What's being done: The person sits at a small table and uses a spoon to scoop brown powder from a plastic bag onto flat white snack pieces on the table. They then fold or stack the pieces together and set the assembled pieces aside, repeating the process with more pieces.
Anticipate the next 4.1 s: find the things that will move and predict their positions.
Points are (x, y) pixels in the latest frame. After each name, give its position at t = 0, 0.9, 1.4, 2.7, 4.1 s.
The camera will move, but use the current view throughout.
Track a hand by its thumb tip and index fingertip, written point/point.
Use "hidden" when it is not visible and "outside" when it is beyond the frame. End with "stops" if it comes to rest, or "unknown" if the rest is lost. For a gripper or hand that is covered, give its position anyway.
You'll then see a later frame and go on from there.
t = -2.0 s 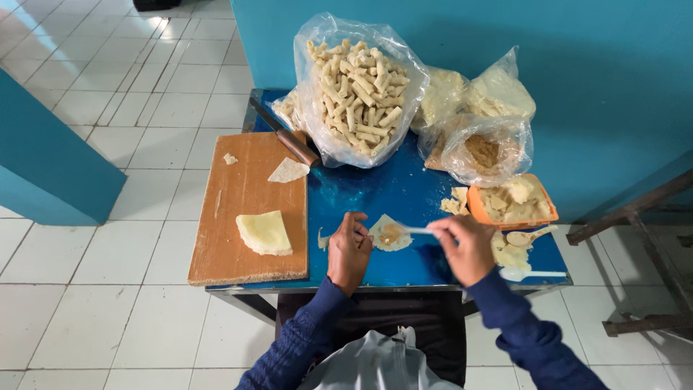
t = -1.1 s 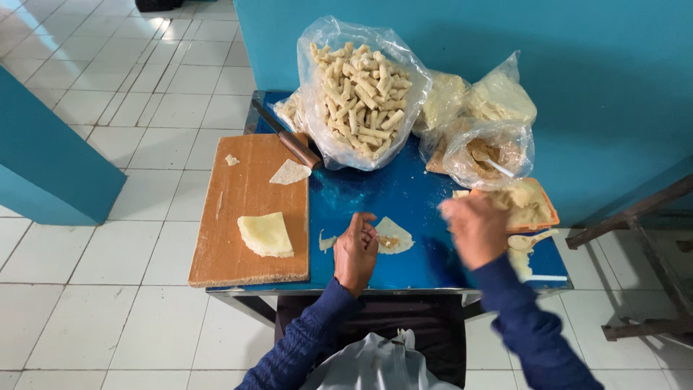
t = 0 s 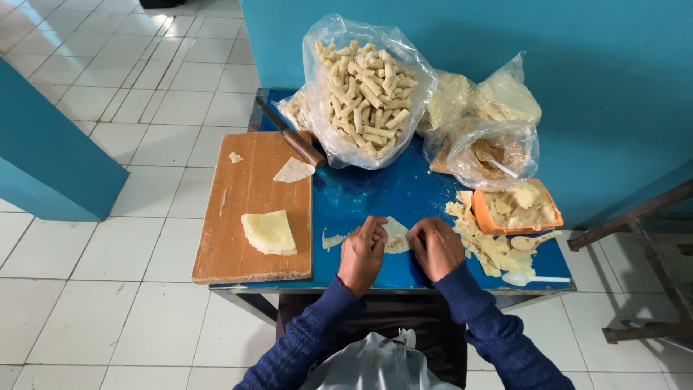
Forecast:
pastry wrapper with brown filling: (395, 236) (395, 237) (393, 230) (393, 225) (386, 222)
left hand: (383, 238)/(384, 221) (395, 258)/(391, 233) (390, 245)/(390, 238) (388, 240)/(387, 232) (258, 221)/(229, 214)
right hand: (413, 235)/(417, 234) (409, 239)/(404, 233) (404, 233)/(406, 230) (398, 234)/(398, 228) (412, 234)/(389, 212)

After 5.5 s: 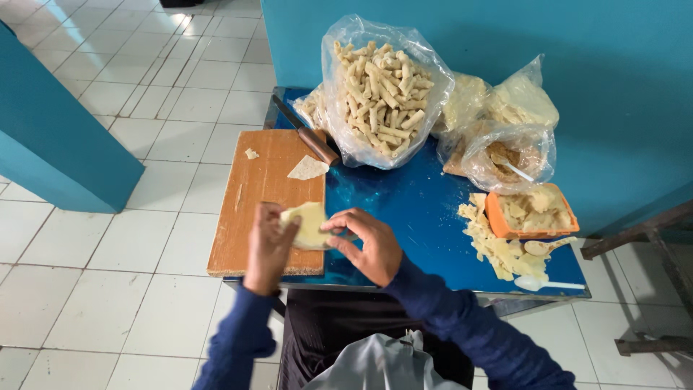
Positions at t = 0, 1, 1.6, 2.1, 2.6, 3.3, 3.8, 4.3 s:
stack of pale pastry wrappers: (306, 225) (390, 243) (390, 248) (378, 242) stops
thin pastry wrapper: hidden hidden hidden (437, 187) (411, 201) stops
left hand: (298, 218)/(286, 212) (386, 245)/(374, 230) (391, 247)/(376, 230) (371, 242)/(366, 223) (365, 234)/(375, 218) (378, 245)/(373, 228) (366, 247)/(364, 225) (377, 248)/(372, 225)
right hand: (331, 241)/(328, 226) (400, 244)/(401, 241) (407, 246)/(404, 246) (442, 191)/(443, 190) (394, 248)/(397, 236) (439, 207)/(437, 207) (417, 220)/(416, 216) (394, 251)/(397, 237)

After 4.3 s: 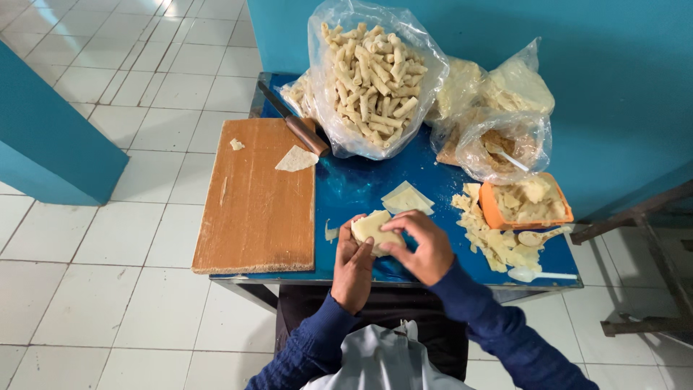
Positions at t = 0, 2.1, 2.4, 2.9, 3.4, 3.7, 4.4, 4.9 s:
thin pastry wrapper: hidden (383, 232) (379, 231) (376, 232) (378, 232) (408, 205) stops
right hand: (386, 242)/(390, 228) (391, 235)/(392, 235) (385, 238)/(389, 235) (384, 246)/(379, 236) (384, 230)/(383, 230) (423, 199)/(417, 199) (419, 219)/(414, 214) (391, 242)/(393, 227)

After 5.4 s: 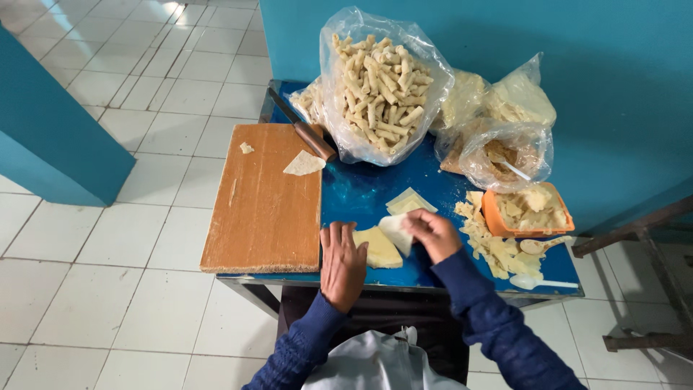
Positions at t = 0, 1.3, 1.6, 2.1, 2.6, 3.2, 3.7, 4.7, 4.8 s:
stack of pale pastry wrappers: (378, 248) (373, 247) (379, 255) (374, 254) (378, 248) (386, 246) (391, 252) (372, 246) (374, 245)
thin pastry wrapper: (397, 232) (416, 222) (416, 222) hidden hidden hidden hidden hidden hidden
thin pastry wrapper: hidden hidden (392, 249) (414, 220) (414, 225) (417, 221) (417, 221) hidden hidden
thin pastry wrapper: hidden hidden hidden hidden hidden hidden (404, 249) (414, 229) (414, 230)
left hand: (364, 246)/(356, 227) (375, 247)/(363, 228) (381, 256)/(368, 239) (362, 251)/(358, 242) (366, 248)/(362, 225) (389, 255)/(383, 227) (390, 258)/(385, 227) (356, 256)/(360, 226) (358, 258)/(361, 226)
right hand: (408, 221)/(404, 220) (376, 256)/(382, 246) (400, 249)/(399, 249) (433, 214)/(432, 211) (418, 246)/(414, 237) (400, 257)/(400, 251) (413, 248)/(412, 252) (429, 249)/(423, 240) (428, 252)/(423, 245)

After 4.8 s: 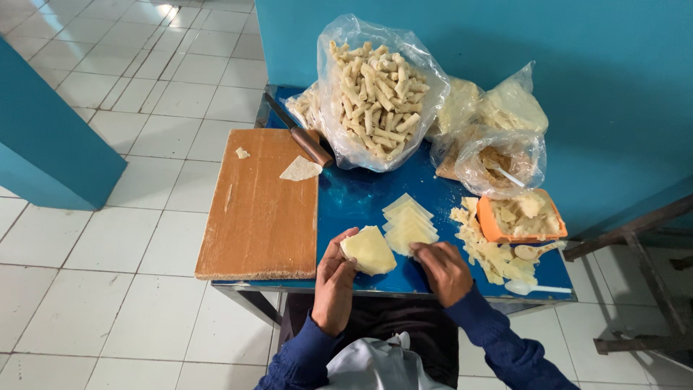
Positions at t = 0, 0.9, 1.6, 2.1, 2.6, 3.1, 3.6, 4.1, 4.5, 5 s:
stack of pale pastry wrappers: (369, 250) (385, 255) (366, 254) (370, 248) (384, 249) (387, 254) (387, 256) (387, 257) (386, 264) (389, 257)
thin pastry wrapper: hidden hidden hidden hidden hidden hidden hidden hidden (410, 254) (403, 270)
left hand: (353, 263)/(357, 231) (382, 263)/(379, 234) (363, 258)/(355, 232) (364, 256)/(357, 237) (381, 261)/(377, 234) (386, 264)/(379, 234) (391, 267)/(384, 234) (391, 267)/(383, 234) (377, 267)/(379, 239) (396, 264)/(388, 240)
right hand: (423, 257)/(418, 250) (396, 259)/(398, 256) (427, 239)/(427, 235) (416, 265)/(413, 256) (393, 264)/(395, 256) (403, 264)/(398, 258) (402, 265)/(404, 260) (399, 267)/(402, 260) (425, 248)/(421, 249) (411, 263)/(407, 262)

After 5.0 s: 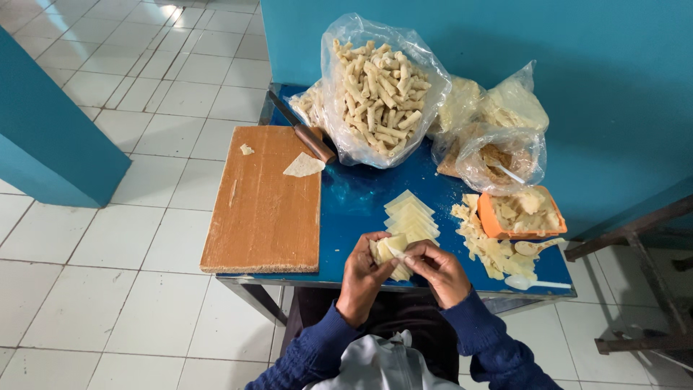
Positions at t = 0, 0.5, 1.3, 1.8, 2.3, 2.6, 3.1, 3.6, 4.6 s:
stack of pale pastry wrappers: (390, 253) (364, 239) (294, 230) stops
thin pastry wrapper: (404, 266) (414, 244) (414, 244) (414, 244) (414, 244) (414, 244) (414, 244) (414, 244) hidden
thin pastry wrapper: (397, 250) (441, 220) (413, 264) (405, 261) (410, 262) (402, 261) (404, 261) (411, 266) (414, 258)
left hand: (397, 260)/(389, 237) (350, 239)/(350, 226) (418, 272)/(409, 248) (394, 260)/(399, 245) (397, 259)/(401, 248) (390, 261)/(396, 249) (388, 265)/(393, 252) (408, 285)/(412, 259) (410, 289)/(410, 257)
right hand: (412, 260)/(408, 259) (455, 223)/(451, 221) (423, 260)/(421, 256) (418, 262)/(416, 257) (417, 258)/(417, 255) (415, 260)/(413, 254) (415, 261)/(413, 256) (434, 273)/(427, 262) (505, 239)/(520, 227)

